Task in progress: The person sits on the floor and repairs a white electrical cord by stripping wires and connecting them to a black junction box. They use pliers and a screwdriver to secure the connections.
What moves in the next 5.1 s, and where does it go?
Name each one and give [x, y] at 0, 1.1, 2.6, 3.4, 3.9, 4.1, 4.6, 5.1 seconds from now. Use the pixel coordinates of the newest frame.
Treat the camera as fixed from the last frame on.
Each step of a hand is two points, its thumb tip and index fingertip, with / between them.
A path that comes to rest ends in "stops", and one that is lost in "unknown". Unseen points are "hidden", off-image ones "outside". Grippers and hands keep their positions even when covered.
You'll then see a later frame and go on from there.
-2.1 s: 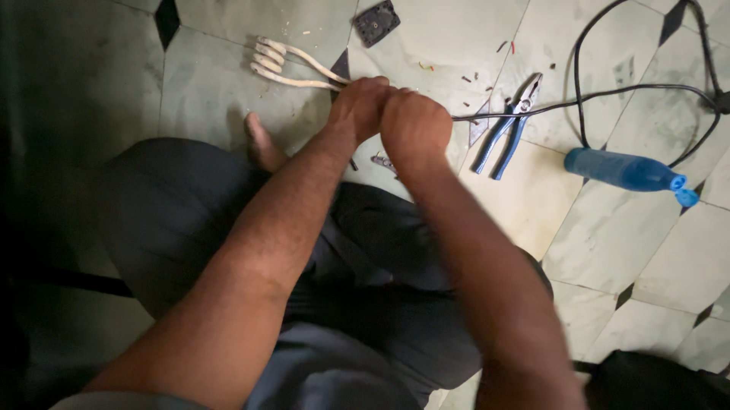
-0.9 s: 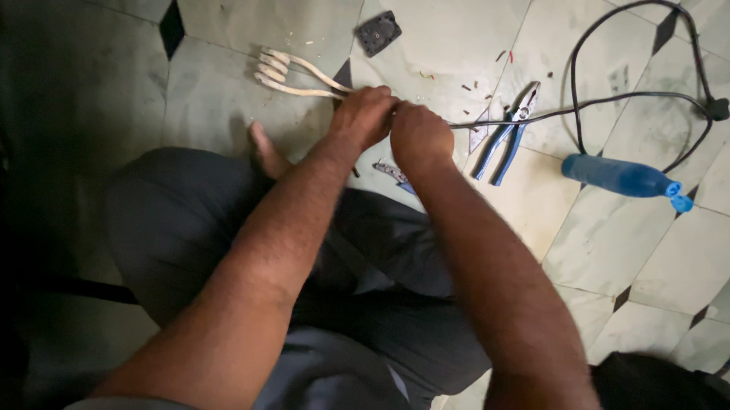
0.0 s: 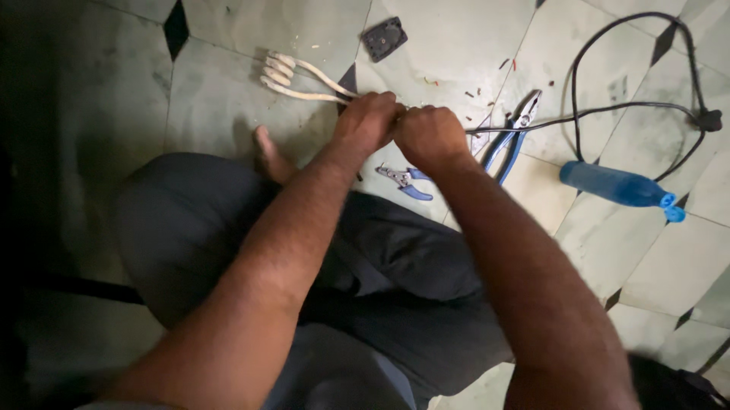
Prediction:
left hand: [399, 117]/[398, 118] [400, 119]/[402, 121] [395, 114]/[398, 115] [392, 128]/[396, 117] [383, 124]/[386, 111] stops
right hand: [412, 136]/[415, 133] [411, 135]/[416, 133] [408, 134]/[410, 134] [417, 128]/[420, 134] [404, 146]/[419, 107] [408, 143]/[421, 112] stops

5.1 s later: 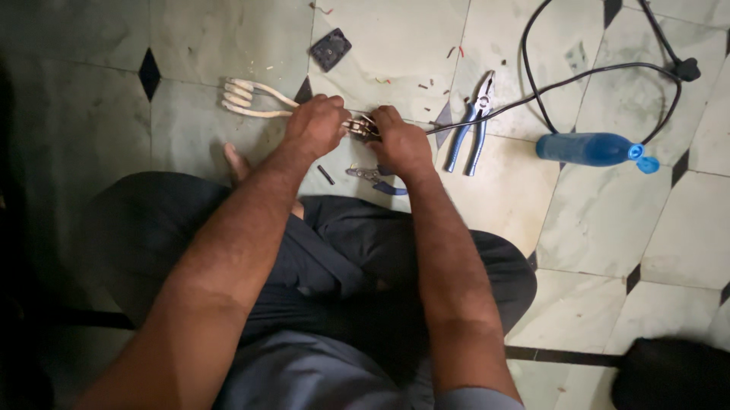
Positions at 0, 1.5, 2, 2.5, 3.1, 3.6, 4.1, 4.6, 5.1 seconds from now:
white coil immersion heater with black junction box and cord: [249, 98] [243, 115] [244, 116] [239, 119] [241, 119] stops
small green-handled screwdriver: hidden hidden hidden hidden [387, 166] [385, 162] [399, 157] stops
left hand: [344, 132]/[345, 122] [346, 133]/[344, 123] [358, 139]/[358, 121] [361, 135]/[359, 125] [360, 141]/[360, 123] stops
right hand: [369, 146]/[375, 112] [373, 148]/[371, 114] [371, 139]/[374, 111] [401, 128]/[415, 98] [384, 171]/[391, 159] [382, 166]/[387, 155] [395, 159]/[403, 149] stops

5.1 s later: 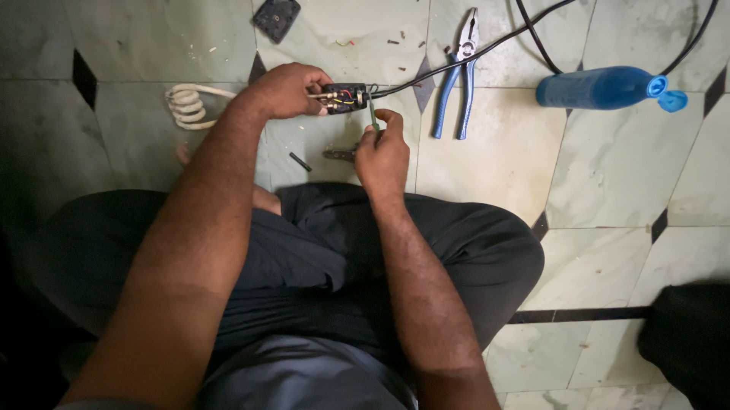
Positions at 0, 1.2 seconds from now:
small green-handled screwdriver: [374, 124] [345, 129]
right hand: [371, 127]/[380, 113] [340, 135]/[345, 119]

